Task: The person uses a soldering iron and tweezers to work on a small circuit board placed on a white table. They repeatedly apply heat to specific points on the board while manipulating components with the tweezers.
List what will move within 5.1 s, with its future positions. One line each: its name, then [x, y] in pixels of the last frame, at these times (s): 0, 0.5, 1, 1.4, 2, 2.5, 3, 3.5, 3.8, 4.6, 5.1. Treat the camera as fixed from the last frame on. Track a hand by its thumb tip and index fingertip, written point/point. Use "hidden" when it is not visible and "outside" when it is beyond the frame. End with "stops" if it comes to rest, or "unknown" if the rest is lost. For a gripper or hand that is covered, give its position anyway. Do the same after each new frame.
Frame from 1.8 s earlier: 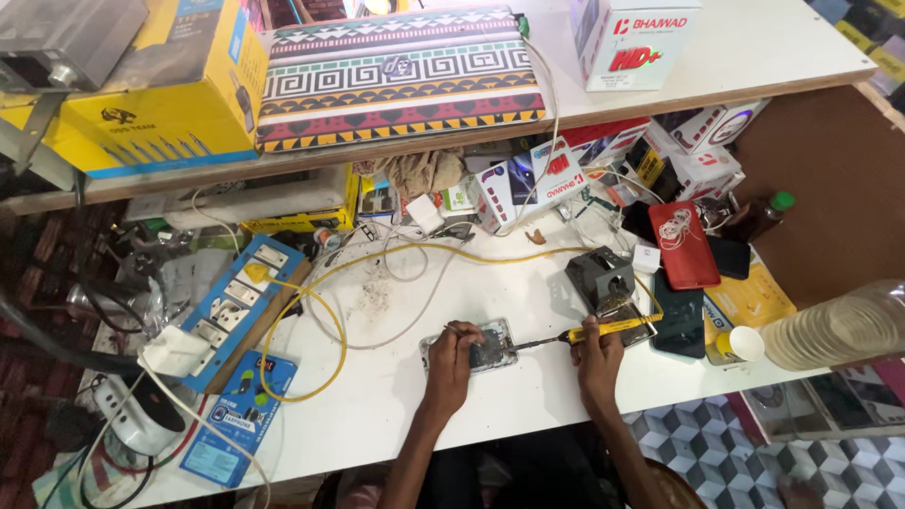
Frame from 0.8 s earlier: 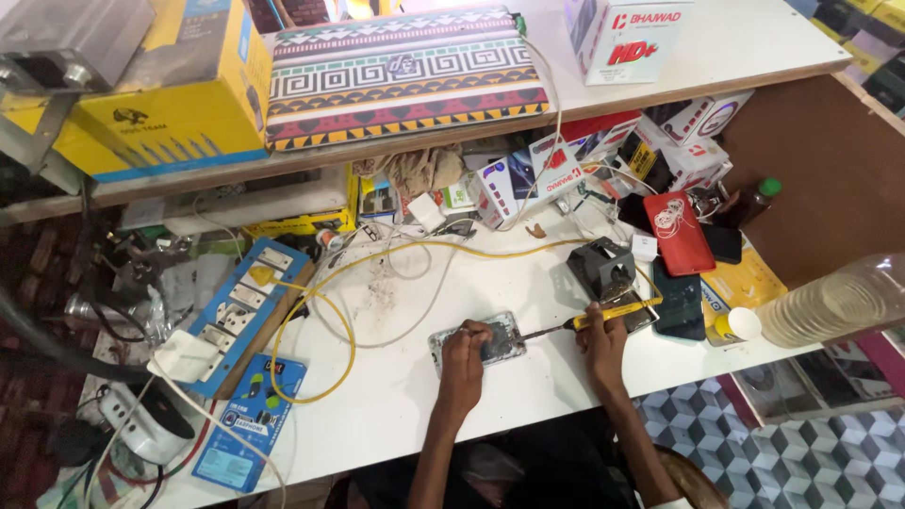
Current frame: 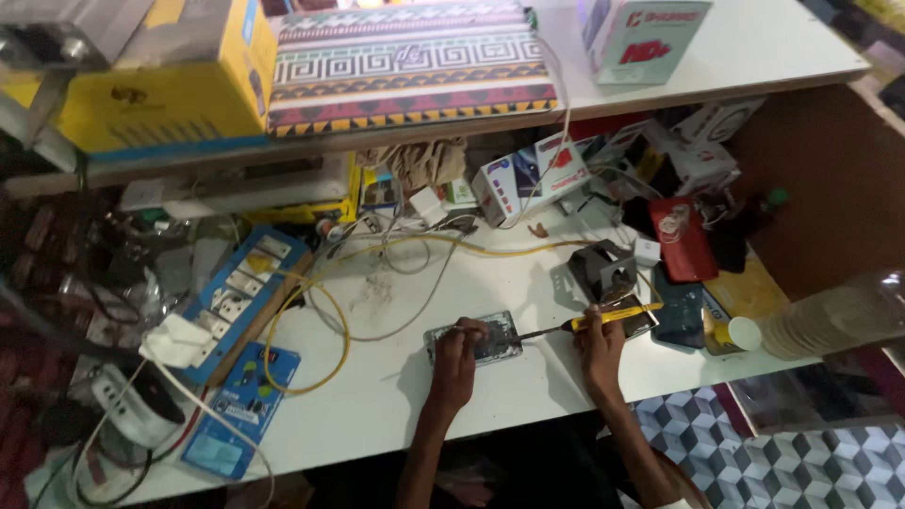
yellow soldering iron: [580, 324] [580, 328] [592, 328] [586, 329] [583, 330] [587, 337] [591, 339] [588, 341] [581, 333] stops
right hand: [595, 307]/[588, 322] [594, 310]/[585, 325] [612, 312]/[603, 323] [606, 313]/[595, 327] [603, 314]/[591, 324] [603, 318]/[596, 327] [608, 321]/[599, 333] [606, 320]/[598, 331] stops

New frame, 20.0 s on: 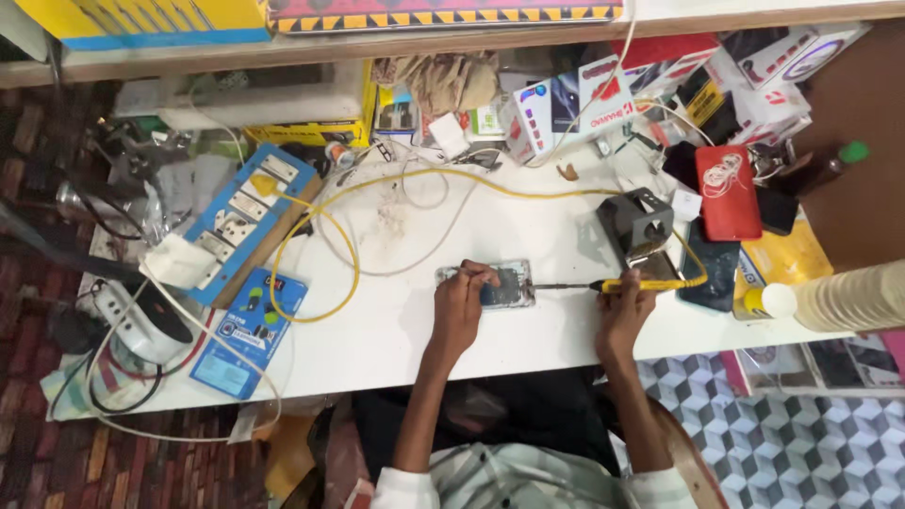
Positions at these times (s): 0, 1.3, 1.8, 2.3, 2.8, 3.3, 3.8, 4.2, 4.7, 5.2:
thin metal tweezers: [477, 274] [675, 355] [464, 271] [471, 269] [454, 264] [465, 270] stops
left hand: [481, 274]/[489, 278] [689, 403]/[718, 422] [472, 275]/[488, 268] [482, 262]/[495, 262] [459, 261]/[472, 252] [473, 266]/[485, 263] [477, 269]/[487, 273] stops

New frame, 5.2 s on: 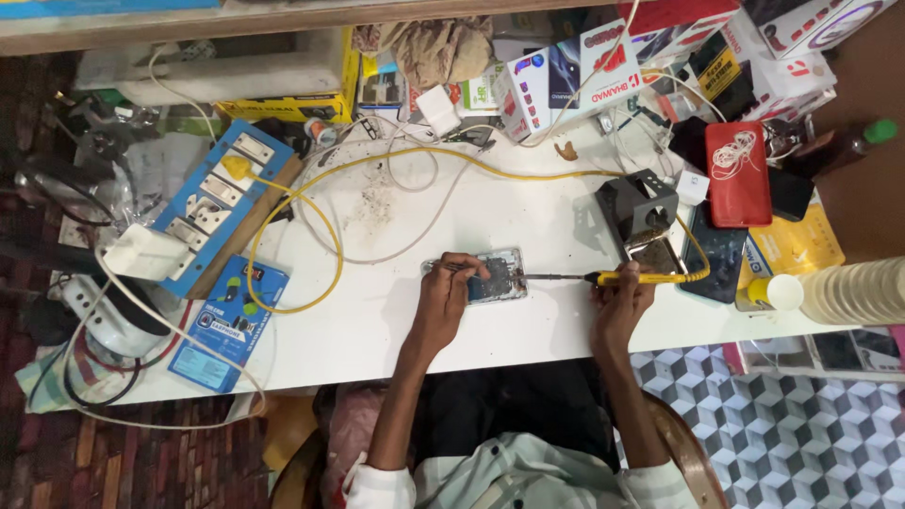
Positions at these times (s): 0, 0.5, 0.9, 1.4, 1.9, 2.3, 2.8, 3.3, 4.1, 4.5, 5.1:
right hand: [633, 266]/[621, 274] [633, 265]/[625, 270] [631, 264]/[623, 269] [628, 261]/[617, 269] [631, 264]/[622, 270] [632, 264]/[619, 271] [635, 263]/[623, 268] [643, 264]/[628, 274] [651, 271]/[624, 268] [634, 265]/[619, 274] [637, 265]/[621, 273]

